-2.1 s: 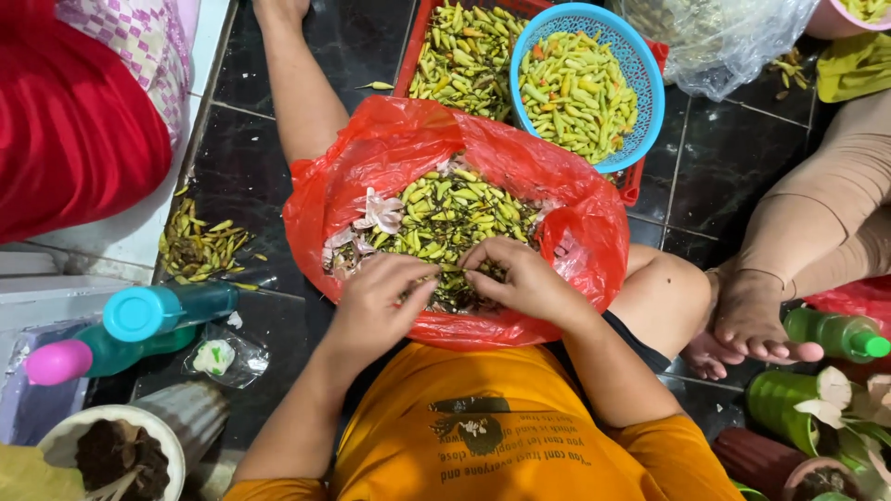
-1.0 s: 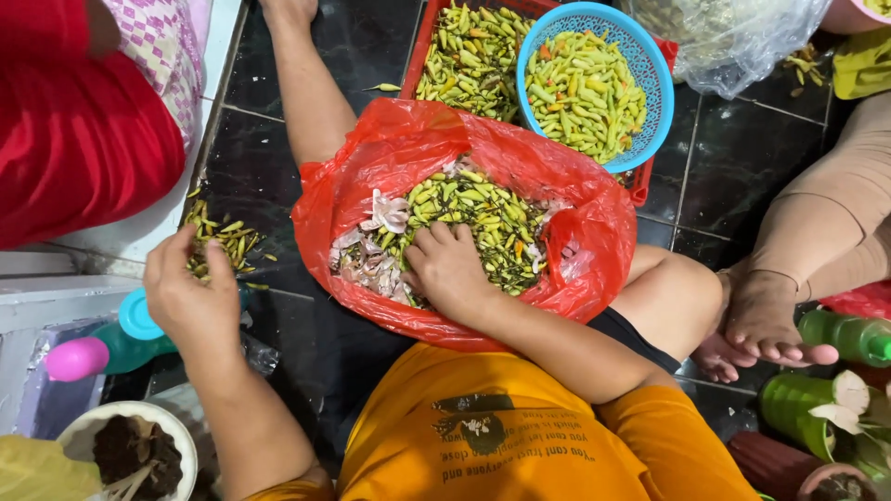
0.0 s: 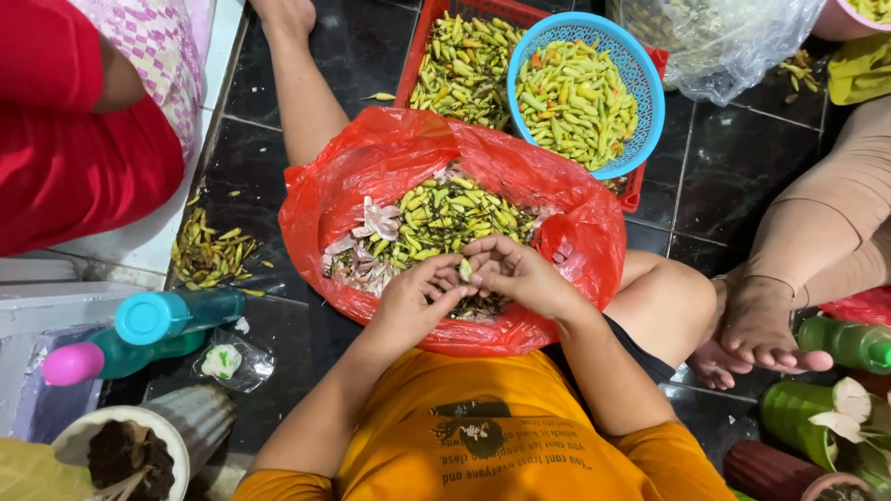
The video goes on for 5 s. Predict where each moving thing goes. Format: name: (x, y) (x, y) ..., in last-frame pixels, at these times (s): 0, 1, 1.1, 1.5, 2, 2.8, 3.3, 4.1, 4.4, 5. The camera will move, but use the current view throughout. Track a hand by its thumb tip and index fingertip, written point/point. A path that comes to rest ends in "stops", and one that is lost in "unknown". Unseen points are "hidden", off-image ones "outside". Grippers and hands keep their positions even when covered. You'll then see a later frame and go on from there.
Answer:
small pale green chili pepper: (465, 269) (466, 289) (470, 285) hidden hidden hidden hidden hidden hidden hidden
handful of green chili peppers: hidden hidden hidden hidden hidden hidden hidden (486, 258) (504, 257) (474, 276)
left hand: (465, 293)/(459, 262) (449, 274)/(445, 290) (451, 277)/(449, 294) (421, 322)/(411, 325) (444, 302)/(445, 290) (191, 249)/(163, 226) (253, 260)/(249, 248) (447, 279)/(454, 282) (402, 294)/(400, 279) (438, 292)/(435, 283)
right hand: (476, 278)/(468, 249) (463, 302)/(467, 287) (467, 298)/(469, 284) (456, 286)/(455, 273) (465, 301)/(464, 293) (437, 274)/(435, 260) (455, 278)/(455, 262) (492, 246)/(487, 238) (509, 245)/(504, 235) (454, 281)/(450, 270)

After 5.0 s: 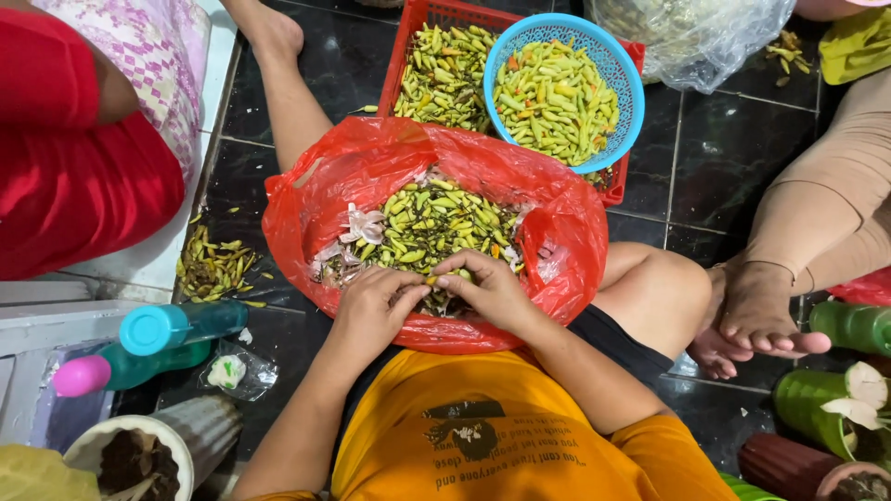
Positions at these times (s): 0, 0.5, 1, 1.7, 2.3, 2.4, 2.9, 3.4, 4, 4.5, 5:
handful of green chili peppers: (459, 276) (500, 264) (486, 269) (491, 268) (459, 279) (461, 284) (490, 291) (476, 281) (500, 280) (506, 288) (476, 289)
left hand: (423, 292)/(421, 283) (434, 314)/(436, 295) (423, 281)/(415, 268) (386, 268)/(380, 265) (423, 298)/(428, 295) (434, 303)/(440, 302) (432, 296)/(430, 274) (458, 286)/(454, 278) (425, 296)/(425, 291) (429, 281)/(429, 280) (445, 285)/(443, 287)
right hand: (440, 282)/(436, 271) (473, 275)/(477, 269) (478, 264)/(479, 256) (494, 250)/(480, 246) (451, 284)/(442, 270) (452, 278)/(445, 275) (486, 267)/(481, 269) (457, 291)/(460, 269) (497, 259)/(489, 256) (500, 257)/(498, 265) (451, 300)/(454, 282)

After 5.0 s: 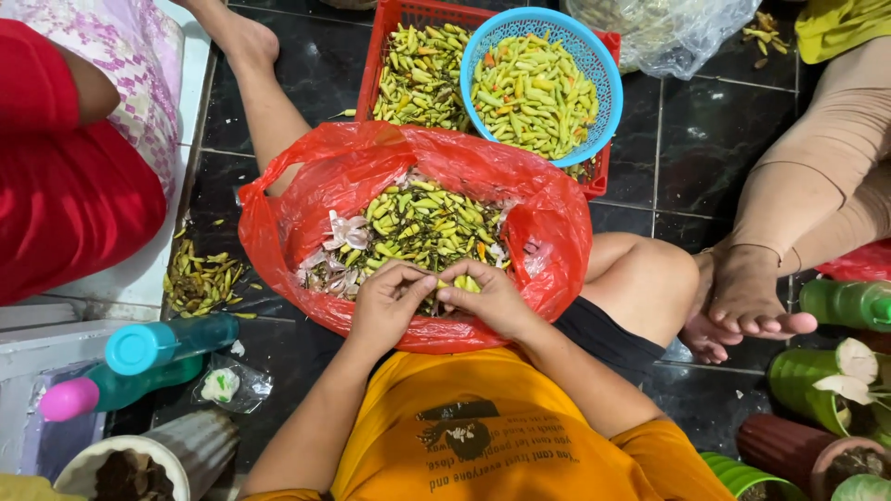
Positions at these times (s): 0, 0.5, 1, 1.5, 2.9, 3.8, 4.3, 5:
handful of green chili peppers: (464, 284) (486, 283) (469, 271) (484, 277) (485, 273) (475, 279) (510, 282) (492, 262)
left hand: (431, 282)/(430, 283) (408, 284)/(411, 268) (433, 275)/(434, 272) (411, 285)/(415, 269) (412, 280)/(419, 277) (422, 268)/(421, 259) (430, 290)/(432, 281) (448, 245)/(441, 237)
right hand: (439, 296)/(441, 278) (478, 268)/(468, 251) (447, 278)/(446, 257) (478, 250)/(475, 255) (473, 255)/(467, 246) (449, 286)/(449, 269) (498, 276)/(495, 263) (479, 258)/(477, 245)

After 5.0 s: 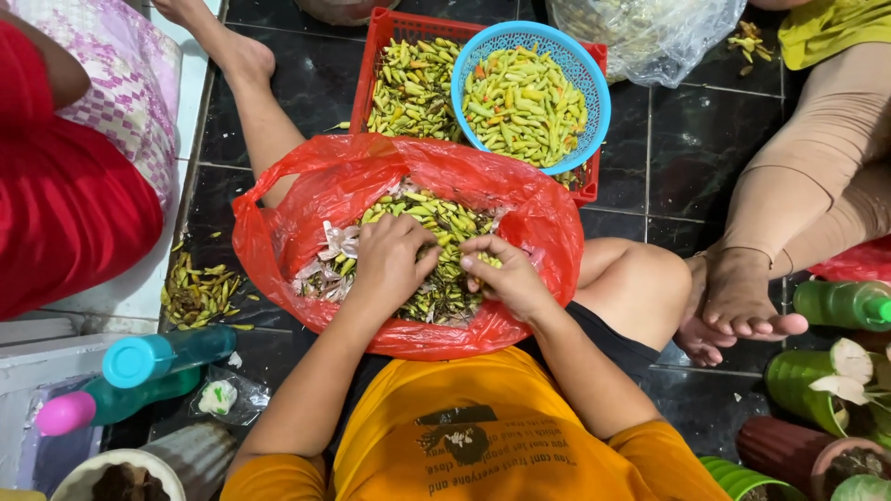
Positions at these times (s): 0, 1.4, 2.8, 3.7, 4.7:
handful of green chili peppers: (482, 266) (514, 275) hidden hidden hidden
left hand: (437, 250)/(430, 243) (458, 243)/(448, 225) (423, 264)/(419, 248) (426, 294)/(432, 275) (443, 286)/(449, 283)
right hand: (468, 262)/(466, 249) (504, 247)/(511, 250) (547, 67)/(544, 64) (491, 267)/(493, 254) (460, 272)/(465, 266)

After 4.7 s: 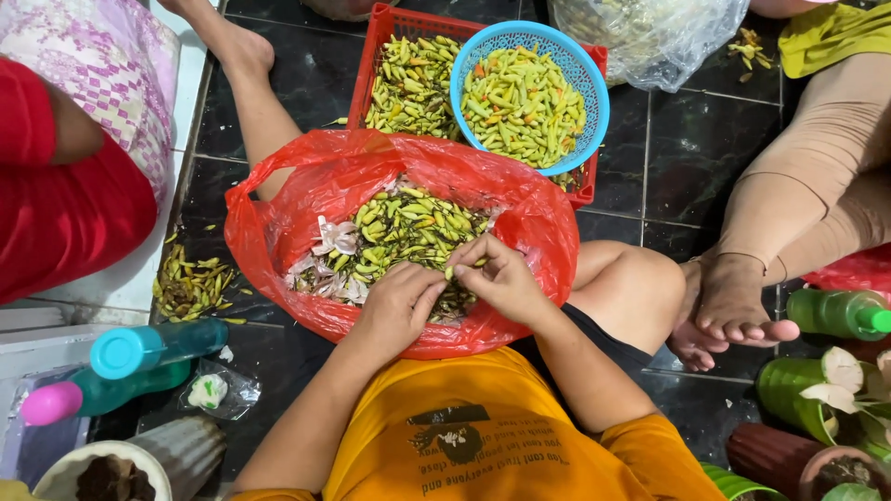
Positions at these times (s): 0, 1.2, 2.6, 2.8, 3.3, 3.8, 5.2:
handful of green chili peppers: (471, 266) hidden (473, 281) (492, 269) (481, 255) (472, 282) (497, 286)
left hand: (441, 285)/(448, 282) (398, 332)/(378, 317) (453, 306)/(461, 304) (444, 313)/(440, 308) (439, 285)/(440, 273) (448, 290)/(452, 293) (456, 312)/(458, 309)
right hand: (459, 272)/(464, 266) (434, 280)/(436, 269) (476, 279)/(465, 277) (496, 264)/(487, 248) (475, 245)/(477, 231) (469, 282)/(461, 278) (483, 287)/(477, 284)

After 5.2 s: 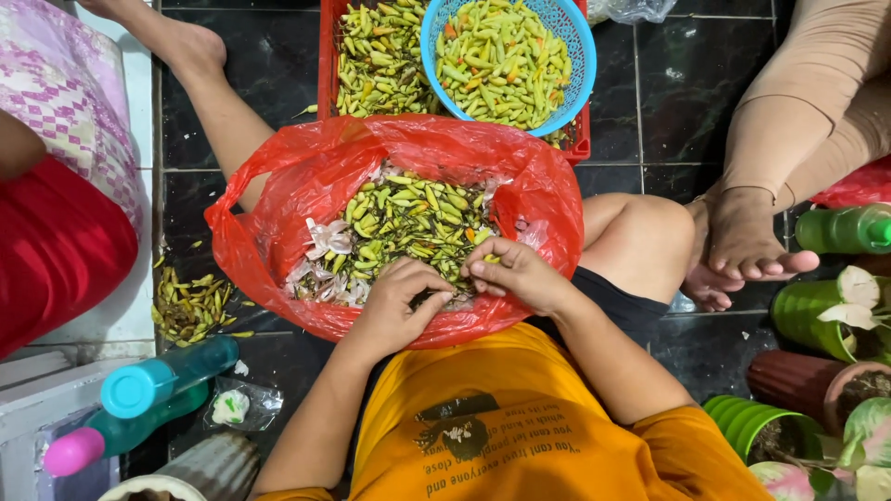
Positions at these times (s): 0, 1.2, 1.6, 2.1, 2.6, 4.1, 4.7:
handful of green chili peppers: (487, 260) (483, 254) (475, 261) (463, 260) (469, 267) (450, 265) (447, 275)
left hand: (447, 295)/(450, 291) (397, 301)/(390, 295) (437, 277)/(441, 264) (443, 286)/(446, 270) (432, 269)/(434, 260) (392, 297)/(400, 282) (400, 288)/(406, 285)
right hand: (473, 263)/(467, 261) (459, 262)/(451, 254) (448, 275)/(448, 258) (456, 271)/(451, 253) (464, 245)/(453, 246) (427, 279)/(420, 271) (423, 290)/(417, 280)

